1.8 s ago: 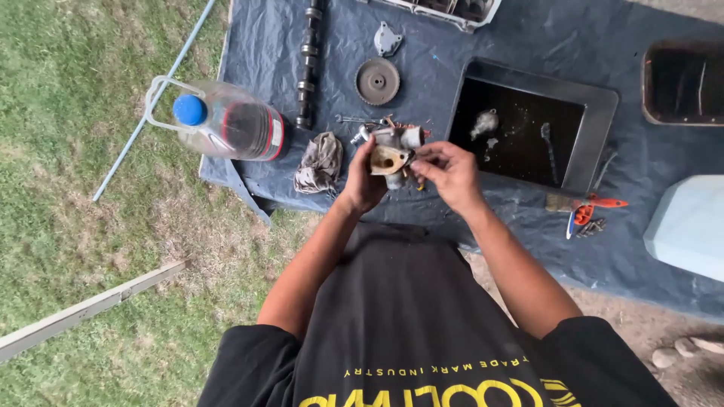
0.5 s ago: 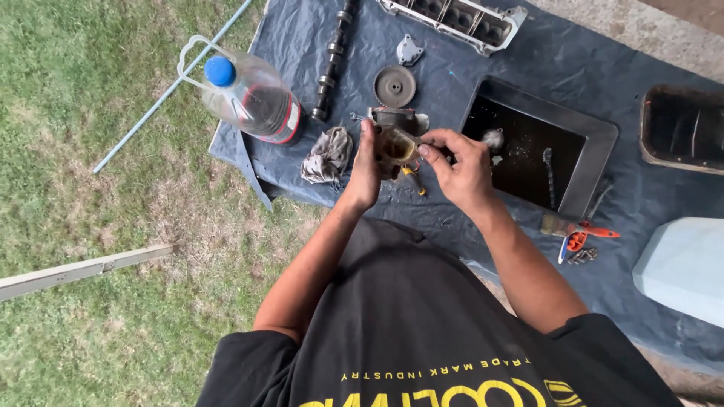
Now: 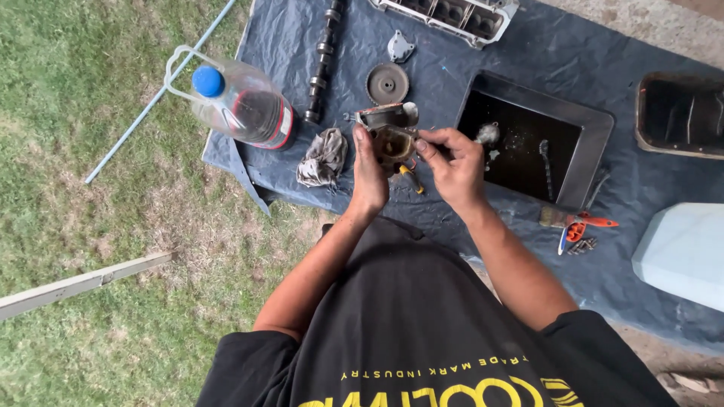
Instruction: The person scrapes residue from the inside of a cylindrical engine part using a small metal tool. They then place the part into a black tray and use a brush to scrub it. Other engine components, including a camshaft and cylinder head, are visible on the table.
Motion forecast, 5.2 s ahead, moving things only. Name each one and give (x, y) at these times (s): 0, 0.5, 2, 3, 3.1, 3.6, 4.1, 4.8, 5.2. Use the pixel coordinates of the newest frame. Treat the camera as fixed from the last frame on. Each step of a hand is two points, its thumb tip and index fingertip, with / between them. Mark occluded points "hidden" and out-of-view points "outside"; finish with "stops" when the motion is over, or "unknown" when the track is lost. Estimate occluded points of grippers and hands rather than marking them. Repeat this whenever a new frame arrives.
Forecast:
small metal scraper blade: (413, 137) (415, 137) (421, 128) (407, 133) (409, 132) (410, 132) (408, 132) (413, 132) (422, 112)
left hand: (362, 123)/(371, 117) (366, 111)/(381, 110) (349, 104)/(379, 99) (355, 120)/(378, 122) (358, 122)/(382, 124) (355, 110)/(379, 110) (352, 111)/(370, 110) (357, 106)/(379, 104) (349, 112)/(368, 110)
right hand: (421, 137)/(421, 133) (418, 142)/(419, 137) (431, 120)/(429, 116) (410, 131)/(413, 130) (412, 129)/(414, 129) (416, 128)/(417, 129) (416, 127)/(418, 129) (419, 132)/(420, 131) (427, 115)/(428, 105)

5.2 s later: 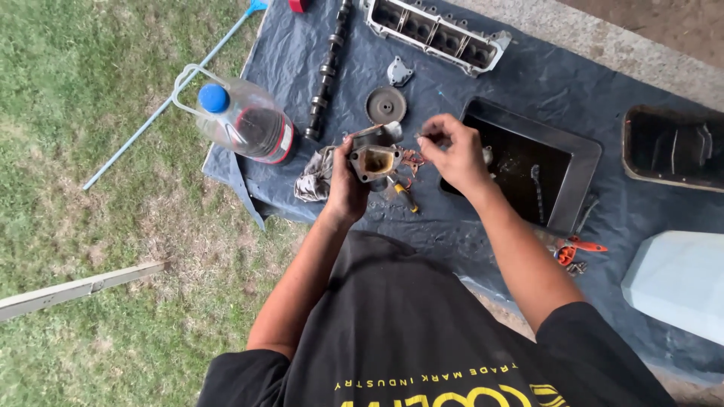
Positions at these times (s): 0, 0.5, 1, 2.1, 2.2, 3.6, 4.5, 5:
cast metal engine housing: (374, 155) (348, 155) (352, 162) (366, 163) (367, 163) (376, 122) (388, 121) (381, 123)
small metal scraper blade: (419, 136) (409, 126) (378, 162) (388, 171) (388, 174) (403, 142) (410, 140) (401, 150)
left hand: (348, 133)/(367, 131) (329, 143)/(337, 141) (314, 135)/(354, 133) (330, 140)/(360, 132) (333, 143)/(362, 134) (338, 102)/(362, 94) (337, 101)/(362, 89) (335, 117)/(347, 97)
right hand: (423, 138)/(425, 129) (408, 130)/(408, 118) (381, 168)/(383, 159) (389, 177)/(393, 173) (389, 180)/(393, 176) (411, 136)/(413, 138) (413, 144)/(414, 144) (407, 150)/(409, 148)

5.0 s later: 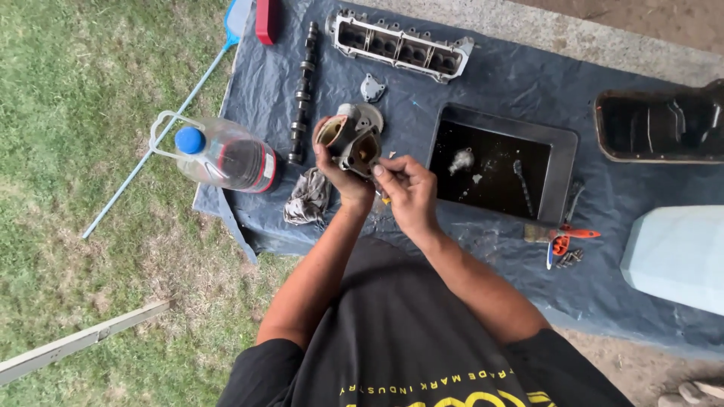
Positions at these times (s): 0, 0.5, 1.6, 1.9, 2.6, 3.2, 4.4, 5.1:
cast metal engine housing: (352, 142) (344, 144) (375, 156) (379, 160) (378, 171) (375, 167) (378, 159) (376, 155)
small metal scraper blade: (372, 166) (376, 166) (388, 144) (384, 138) (373, 150) (376, 149) (374, 143) (376, 140)
left hand: (306, 143)/(317, 122) (352, 168)/(318, 115) (360, 115)/(380, 130) (362, 125)/(377, 135) (367, 128)/(384, 143) (363, 127)/(381, 151) (363, 123)/(380, 139) (355, 109)/(373, 131)
right hand: (378, 166)/(380, 163) (376, 167)/(378, 167) (392, 141)/(393, 137) (388, 134)/(388, 133) (375, 142)/(372, 144) (379, 141)/(377, 144) (376, 135)/(375, 137) (379, 134)/(377, 131)

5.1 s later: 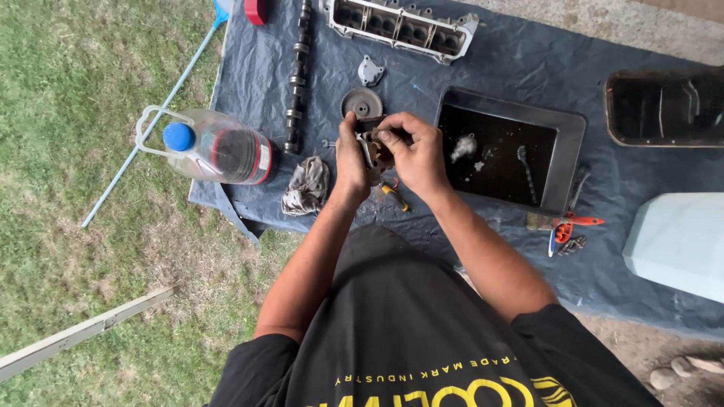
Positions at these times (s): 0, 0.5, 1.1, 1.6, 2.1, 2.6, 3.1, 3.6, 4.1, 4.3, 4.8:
cast metal engine housing: (374, 149) (373, 153) (377, 159) (354, 135) (346, 151) (352, 150) (357, 148) (353, 142) (349, 145) (343, 146) (341, 141)
small metal scraper blade: (374, 136) (370, 142) (374, 154) (363, 130) (341, 152) (342, 130) (347, 130) (379, 130) (371, 140) (360, 146) (349, 165)
left hand: (352, 102)/(372, 123) (354, 112)/(372, 128) (366, 117)/(383, 134) (338, 101)/(360, 113) (338, 105)/(359, 120) (340, 100)/(367, 118) (343, 105)/(368, 121) (320, 114)/(351, 105) (307, 122)/(335, 112) (303, 124)/(331, 113) (296, 123)/(326, 112)
right hand: (378, 130)/(376, 127) (372, 135)/(370, 137) (374, 144)/(372, 152) (370, 129)/(367, 126) (343, 149)/(339, 145) (349, 131)/(345, 128) (353, 132)/(352, 128) (385, 129)/(385, 126) (376, 140)/(376, 139) (362, 146)/(364, 144) (352, 161)/(355, 156)

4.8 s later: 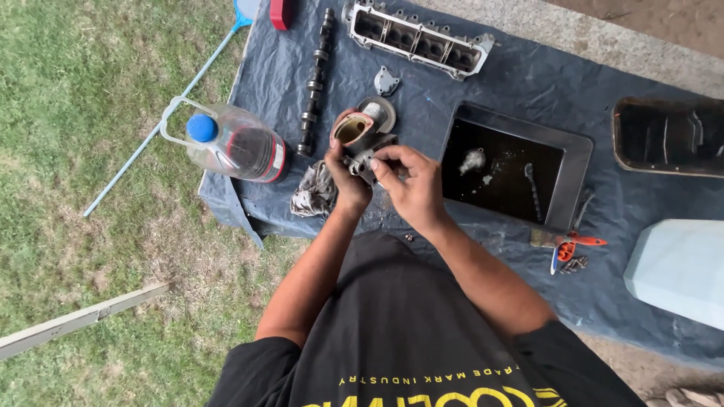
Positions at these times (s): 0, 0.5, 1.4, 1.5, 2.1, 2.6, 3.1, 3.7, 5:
cast metal engine housing: (362, 140) (370, 136) (374, 161) (376, 162) (374, 153) (377, 149) (381, 152) (380, 154) (376, 149)
small metal scraper blade: (370, 163) (418, 141) (396, 154) (397, 151) (398, 146) (403, 147) (407, 151) (406, 158) (404, 156)
left hand: (321, 119)/(349, 112) (371, 158)/(347, 108) (394, 185)/(366, 118) (394, 185)/(368, 121) (394, 175)/(364, 109) (405, 186)/(361, 106) (410, 201)/(365, 108) (411, 201)/(364, 110) (407, 190)/(356, 109)
right hand: (373, 159)/(377, 154) (423, 136)/(423, 136) (401, 151)/(402, 145) (402, 152)/(403, 146) (402, 146)/(404, 141) (408, 148)/(410, 142) (412, 149)/(416, 144) (411, 155)/(415, 151) (410, 154)/(413, 149)

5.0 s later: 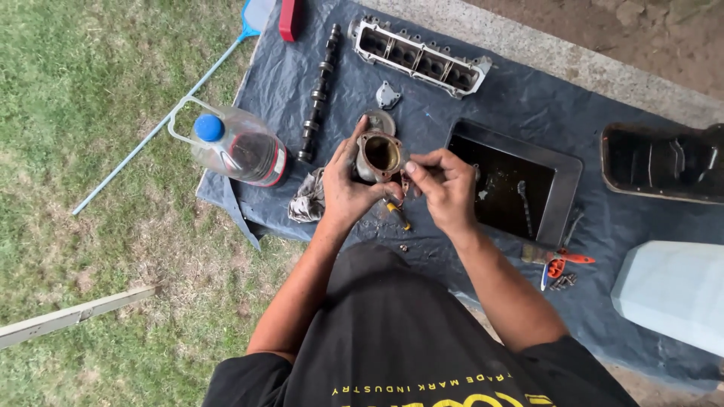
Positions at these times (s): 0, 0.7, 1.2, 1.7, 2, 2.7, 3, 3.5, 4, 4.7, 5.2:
cast metal engine housing: (378, 156) (381, 157) (376, 157) (376, 156) (379, 154) (379, 159) (383, 155) (379, 171) (377, 182) (377, 184) (371, 176)
small metal scraper blade: (404, 165) (395, 173) (398, 165) (396, 168) (398, 165) (392, 170) (399, 161) (405, 171) (408, 171) (405, 177) (400, 183)
left hand: (407, 197)/(360, 117) (411, 190)/(367, 118) (408, 192)/(358, 118) (408, 191)/(359, 116) (410, 193)/(363, 116) (409, 196)/(366, 120) (401, 189)/(364, 124) (398, 203)/(368, 153) (398, 216)/(372, 155) (399, 214)/(380, 162) (392, 204)/(368, 153)
right hand: (409, 163)/(413, 158) (398, 171)/(399, 166) (402, 164)/(405, 160) (401, 166)/(403, 166) (399, 165)/(402, 161) (395, 171)/(399, 168) (403, 163)/(405, 157) (409, 169)/(408, 164) (412, 169)/(412, 164) (408, 177)/(409, 174) (405, 182)/(406, 180)

